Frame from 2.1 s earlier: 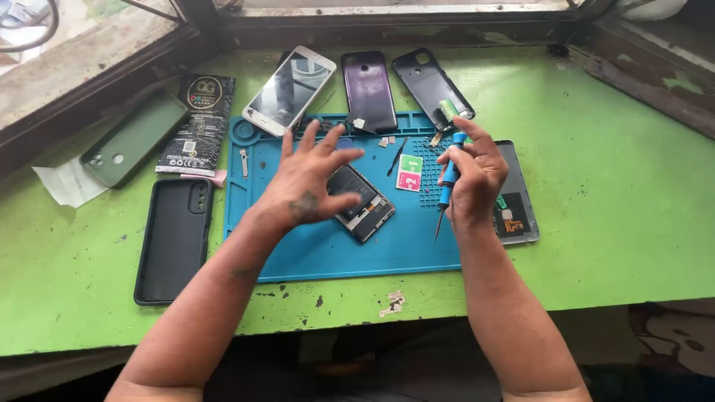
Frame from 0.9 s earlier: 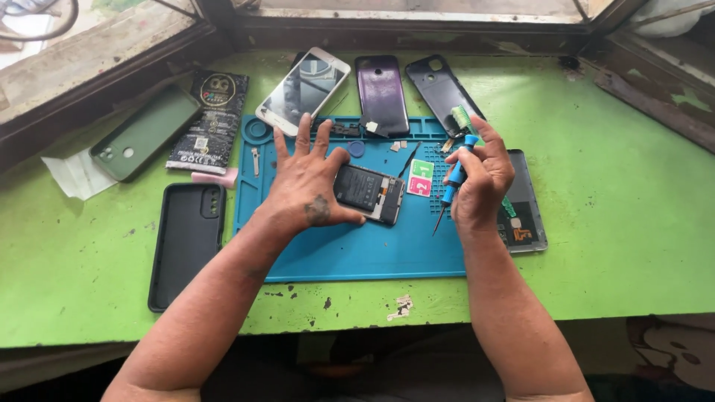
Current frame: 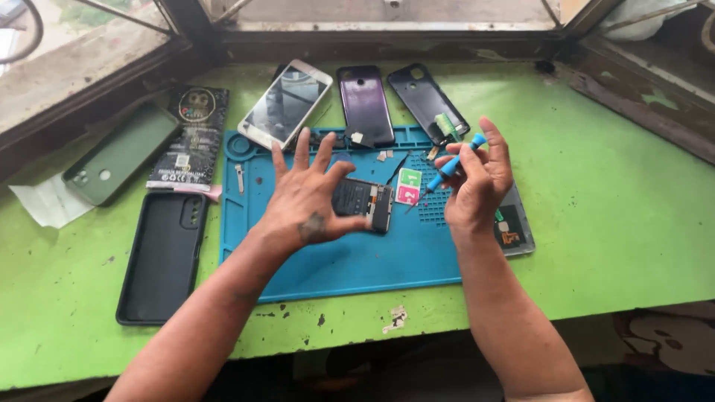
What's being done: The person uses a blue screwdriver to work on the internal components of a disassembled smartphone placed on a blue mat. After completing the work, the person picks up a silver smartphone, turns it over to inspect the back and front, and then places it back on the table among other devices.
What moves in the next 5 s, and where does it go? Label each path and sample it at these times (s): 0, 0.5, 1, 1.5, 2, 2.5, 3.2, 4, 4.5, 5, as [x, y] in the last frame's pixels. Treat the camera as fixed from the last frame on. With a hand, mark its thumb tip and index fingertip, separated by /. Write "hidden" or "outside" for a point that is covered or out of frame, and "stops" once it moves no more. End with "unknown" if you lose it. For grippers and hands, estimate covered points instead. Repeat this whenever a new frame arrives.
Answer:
blue screwdriver: [446, 170] [426, 135] [417, 139] [413, 140] [411, 140] [418, 140] [412, 141] [417, 139] stops
left hand: [371, 229]/[350, 170] [350, 184]/[350, 176] [358, 185]/[359, 178] [361, 188]/[366, 177] [359, 189]/[368, 176] [358, 186]/[366, 166] [368, 182]/[368, 173] [364, 175]/[361, 174] [355, 164]/[356, 161] [377, 183]/[368, 168]
right hand: [470, 147]/[489, 120] [448, 112]/[467, 86] [437, 116]/[454, 90] [432, 117]/[449, 91] [429, 118]/[445, 91] [438, 116]/[454, 90] [431, 117]/[450, 86] [437, 114]/[457, 86] [443, 114]/[463, 87] [445, 116]/[467, 89]

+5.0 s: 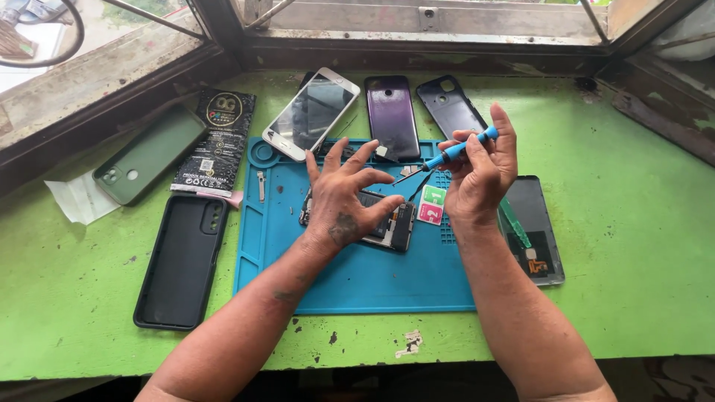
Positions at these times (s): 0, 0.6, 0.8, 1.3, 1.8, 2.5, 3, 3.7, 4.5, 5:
blue screwdriver: [447, 156] [447, 157] [450, 156] [458, 157] [449, 161] [447, 162] [446, 164] [434, 175] [433, 173] [441, 173]
left hand: [399, 200]/[391, 184] [397, 190]/[393, 188] [394, 190]/[391, 189] [395, 193]/[388, 193] stops
right hand: [476, 135]/[501, 108] [475, 137]/[501, 108] [482, 136]/[507, 109] [487, 135]/[515, 108] [478, 141]/[507, 111] [474, 143]/[501, 112] [472, 145]/[498, 113] [448, 165]/[475, 135] [444, 166]/[478, 127] [453, 166]/[491, 126]

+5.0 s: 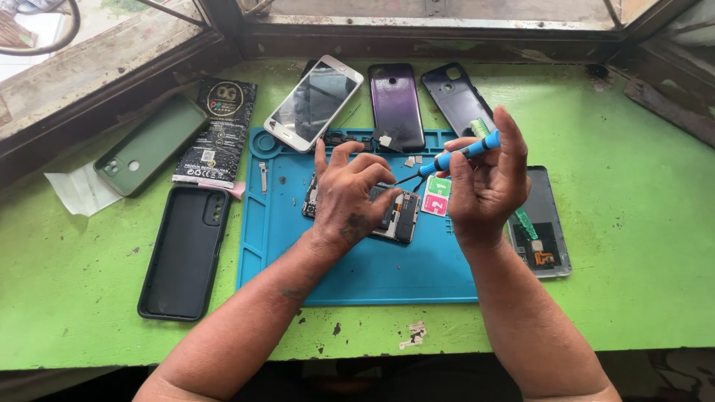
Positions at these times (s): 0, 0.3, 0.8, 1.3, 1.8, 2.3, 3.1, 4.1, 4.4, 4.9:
blue screwdriver: [447, 162] [461, 162] [476, 184] [472, 194] [465, 197] [461, 198] [445, 208] stops
left hand: [396, 190]/[392, 186] [393, 192]/[389, 186] [398, 208]/[398, 195] [400, 214]/[404, 199] [402, 224]/[405, 207] [403, 224]/[403, 208] [399, 229]/[401, 208] stops
right hand: [459, 154]/[499, 112] [476, 152]/[523, 111] [485, 174]/[531, 128] [485, 187]/[532, 139] [474, 190]/[516, 141] [470, 191]/[509, 142] [445, 204]/[459, 173] [436, 211]/[439, 188] [438, 205]/[441, 191] [441, 205]/[445, 185]

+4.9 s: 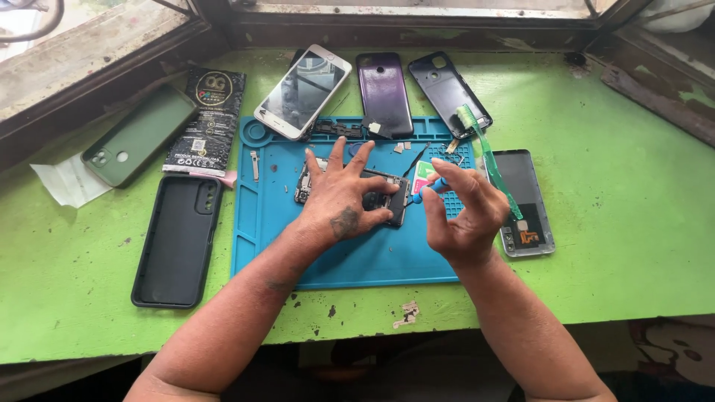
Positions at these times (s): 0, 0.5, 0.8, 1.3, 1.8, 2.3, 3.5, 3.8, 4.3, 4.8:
blue screwdriver: [430, 190] [431, 188] [431, 190] [431, 191] [429, 188] [430, 188] [452, 179] [439, 152] [426, 150] [430, 148]
left hand: [388, 216]/[389, 194] [387, 215]/[388, 193] [388, 215]/[388, 194] [388, 215]/[388, 194] [388, 215]/[389, 193] [387, 215]/[389, 194] [387, 215]/[390, 193] [389, 210]/[390, 190] [349, 150]/[349, 151] [357, 158]/[356, 151]
right hand: [430, 184]/[433, 164] [436, 183]/[434, 162] [429, 181]/[437, 163] [433, 185]/[435, 170] [434, 180]/[431, 161] [439, 178]/[430, 162] [466, 173]/[490, 146] [464, 142]/[487, 113] [443, 140]/[455, 116] [453, 136]/[467, 111]

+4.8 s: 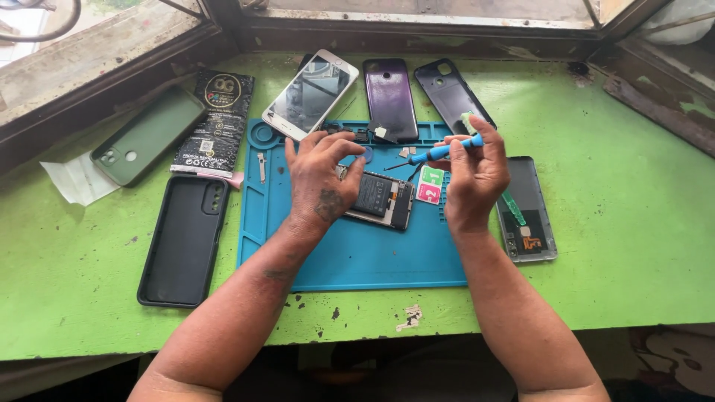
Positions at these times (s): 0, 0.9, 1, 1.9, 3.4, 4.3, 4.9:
blue screwdriver: [436, 153] [446, 157] [447, 157] [447, 158] [453, 162] [446, 171] [467, 166]
left hand: [363, 161]/[362, 155] [390, 185]/[391, 177] [392, 186]/[391, 179] [393, 185]/[392, 185] [390, 189]/[388, 189] [388, 191]/[387, 192] [393, 196]/[389, 185]
right hand: [459, 142]/[474, 118] [475, 141]/[489, 120] [475, 140]/[488, 120] [476, 141]/[487, 120] [479, 147]/[498, 123] [453, 168]/[484, 135] [483, 160]/[530, 123]

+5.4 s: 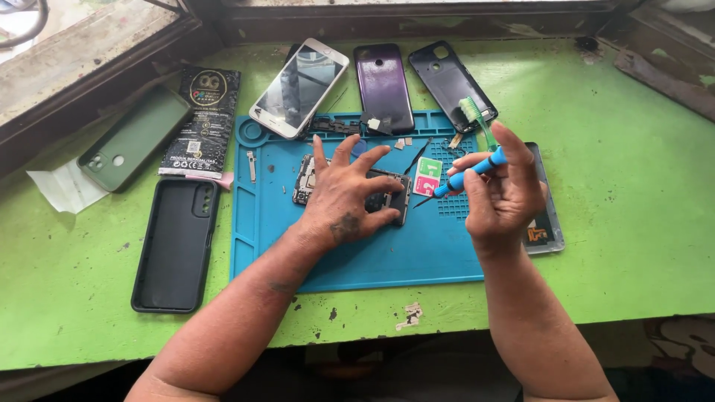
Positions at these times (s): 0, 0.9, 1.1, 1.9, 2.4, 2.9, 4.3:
blue screwdriver: [461, 179] [440, 202] [437, 204] [432, 204] [430, 204] [423, 207] [421, 206]
right hand: [471, 169]/[499, 127] [449, 193]/[458, 159] [447, 196]/[455, 163] [444, 196]/[444, 166] [441, 195]/[436, 168] [426, 198]/[421, 178] [425, 195]/[421, 173]

